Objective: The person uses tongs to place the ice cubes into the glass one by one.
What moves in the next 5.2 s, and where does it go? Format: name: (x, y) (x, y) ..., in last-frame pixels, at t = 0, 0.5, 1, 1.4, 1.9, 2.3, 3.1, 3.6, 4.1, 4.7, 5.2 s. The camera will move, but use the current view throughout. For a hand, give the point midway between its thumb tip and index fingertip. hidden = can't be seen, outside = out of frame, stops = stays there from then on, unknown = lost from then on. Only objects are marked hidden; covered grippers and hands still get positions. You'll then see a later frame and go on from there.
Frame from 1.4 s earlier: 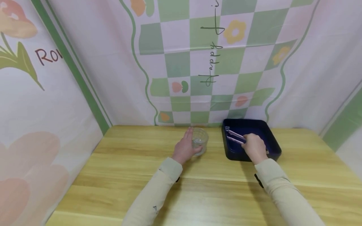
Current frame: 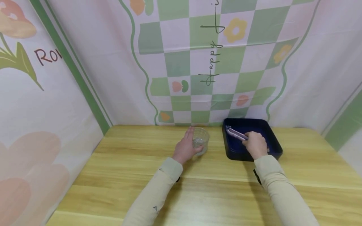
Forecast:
pink tongs: (238, 134) (243, 134) (246, 133) (242, 129) (231, 127) (221, 132) (218, 139) (217, 137) (232, 124) (242, 128) (239, 133)
clear ice cube: (228, 130) (232, 130) (234, 128) (229, 123) (218, 120) (207, 127) (203, 135) hidden hidden hidden hidden
right hand: (251, 138) (257, 138) (261, 137) (258, 133) (246, 130) (236, 135) (232, 141) (231, 139) (246, 128) (256, 132) (253, 137)

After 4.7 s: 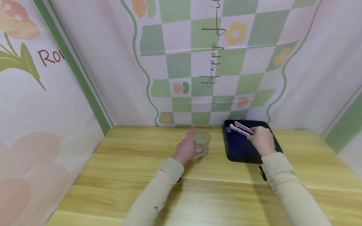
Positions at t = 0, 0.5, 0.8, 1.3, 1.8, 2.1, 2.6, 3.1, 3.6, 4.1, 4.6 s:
pink tongs: (242, 129) (239, 135) (238, 133) (238, 132) (239, 133) (240, 133) (246, 133) (248, 131) (247, 127) (236, 126) (221, 131)
clear ice cube: hidden (229, 129) (229, 129) (229, 129) (229, 129) (230, 129) (234, 129) (236, 128) (233, 122) (221, 120) (205, 127)
right hand: (256, 133) (253, 139) (251, 138) (251, 137) (251, 136) (253, 137) (259, 137) (262, 136) (262, 132) (251, 131) (237, 134)

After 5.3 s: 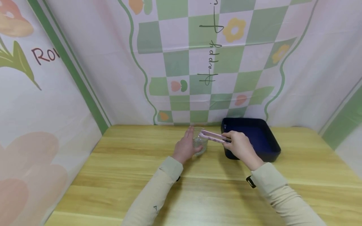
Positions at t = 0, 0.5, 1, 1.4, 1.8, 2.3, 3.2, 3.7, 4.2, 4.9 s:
pink tongs: (215, 137) (215, 137) (215, 137) (230, 123) (236, 123) (237, 133) (233, 130) (235, 129) stops
right hand: (229, 139) (229, 140) (230, 139) (244, 126) (251, 127) (250, 136) stops

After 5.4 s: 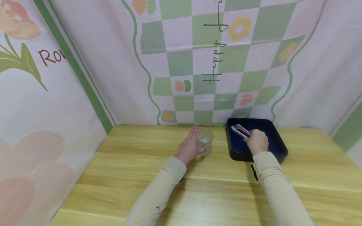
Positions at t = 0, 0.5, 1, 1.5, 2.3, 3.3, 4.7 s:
pink tongs: (242, 131) (242, 131) (243, 130) (243, 129) (242, 132) (249, 129) (226, 132)
clear ice cube: hidden hidden hidden hidden (235, 128) (240, 125) (212, 126)
right hand: (254, 137) (255, 138) (256, 135) (256, 136) (255, 136) (263, 134) (241, 136)

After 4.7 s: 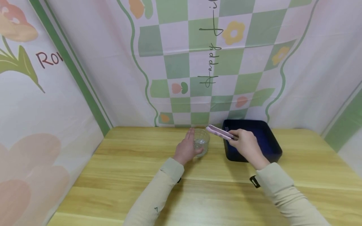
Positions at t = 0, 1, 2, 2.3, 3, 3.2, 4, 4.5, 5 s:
pink tongs: (222, 133) (216, 137) (240, 128) (237, 133) (234, 133) (234, 133) (237, 133) (242, 132) (242, 129)
clear ice cube: (227, 129) (227, 129) (227, 129) (227, 129) (228, 129) (227, 129) (229, 128) (233, 127) (232, 123)
right hand: (237, 136) (230, 140) (254, 133) (250, 137) (245, 137) (245, 137) (249, 137) (254, 136) (256, 133)

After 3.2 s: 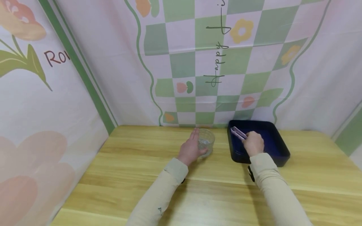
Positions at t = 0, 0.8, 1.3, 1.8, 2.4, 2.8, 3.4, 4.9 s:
pink tongs: (240, 134) (242, 134) (248, 133) (248, 129) (235, 128) (223, 137) (219, 140) (270, 123)
clear ice cube: (233, 129) (234, 129) (239, 127) (238, 123) (223, 122) (209, 132) (206, 136) hidden
right hand: (251, 138) (256, 139) (261, 137) (263, 134) (250, 134) (237, 141) (233, 143) (283, 134)

